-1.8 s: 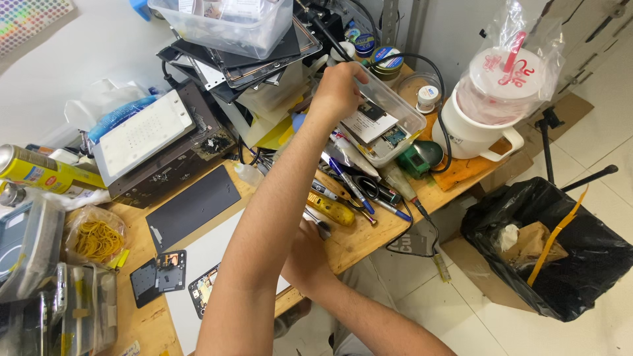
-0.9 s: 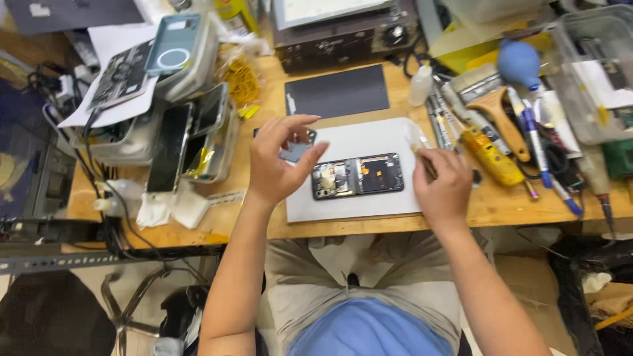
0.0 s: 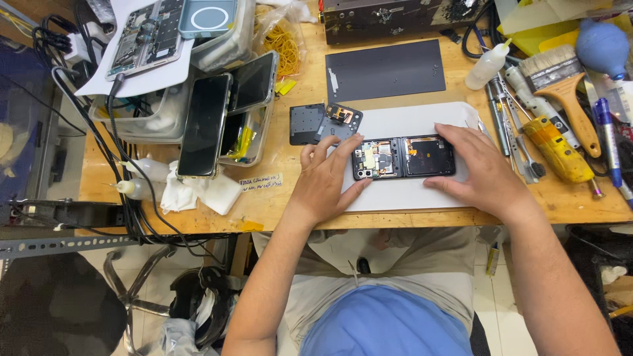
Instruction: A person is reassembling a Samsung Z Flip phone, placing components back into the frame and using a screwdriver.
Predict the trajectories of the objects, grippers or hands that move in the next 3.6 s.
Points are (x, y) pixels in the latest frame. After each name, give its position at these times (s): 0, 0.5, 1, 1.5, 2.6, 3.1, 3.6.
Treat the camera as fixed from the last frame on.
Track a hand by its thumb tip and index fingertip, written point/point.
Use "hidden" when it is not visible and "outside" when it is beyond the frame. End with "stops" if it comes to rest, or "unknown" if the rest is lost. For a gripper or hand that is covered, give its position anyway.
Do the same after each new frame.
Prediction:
small phone cover panel with copper flex cable: (339, 123) (340, 128) (335, 128) (335, 128) (372, 94) (360, 104) (361, 112)
left hand: (368, 186)/(360, 145) (329, 165)/(333, 113) (305, 152)/(332, 99) (308, 147)/(346, 105) (360, 120)/(340, 72) (358, 137)/(352, 84) (358, 143)/(355, 93)
right hand: (428, 190)/(437, 133) (413, 187)/(431, 138) (422, 186)/(439, 139) (420, 187)/(437, 141) (397, 100)/(389, 88) (392, 98)/(386, 103) (396, 92)/(397, 105)

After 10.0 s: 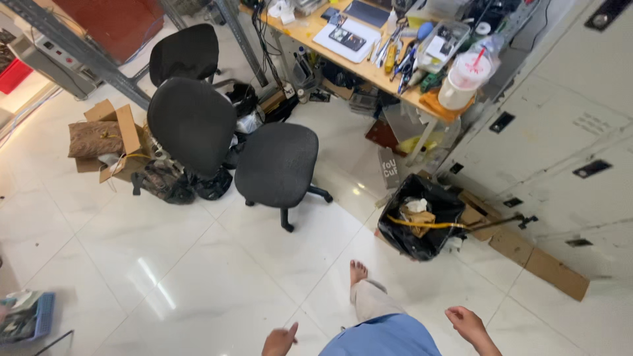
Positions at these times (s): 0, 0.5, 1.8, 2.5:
left hand: (301, 327)/(300, 349) (292, 219)/(291, 230) (302, 144)/(303, 151) (305, 151)/(307, 155)
right hand: (440, 313)/(443, 317) (368, 147)/(370, 145) (412, 61)/(452, 51) (438, 52)/(460, 55)

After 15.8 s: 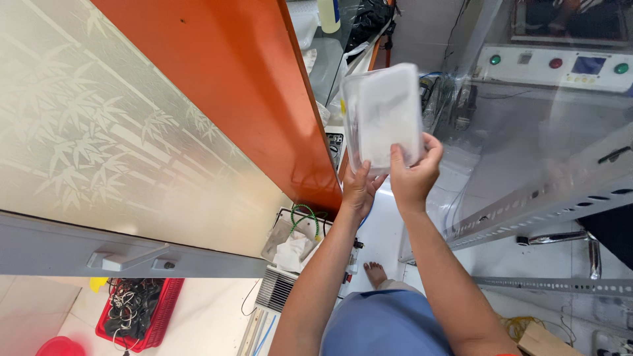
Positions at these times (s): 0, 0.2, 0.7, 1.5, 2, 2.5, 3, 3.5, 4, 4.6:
empty clear plastic container with yellow tape: (380, 124) (375, 134) (375, 156) (369, 207) outside outside hidden hidden hidden outside
translucent white plastic lids: (386, 114) (424, 77) (302, 9) hidden hidden hidden hidden hidden hidden hidden
left hand: (372, 162)/(363, 152) (355, 165)/(362, 156) (359, 187)/(349, 180) (337, 255)/(335, 216) outside outside outside unknown
right hand: (394, 151)/(425, 143) (424, 105)/(443, 107) (291, 27)/(310, 26) (383, 293)/(384, 279) outside outside unknown

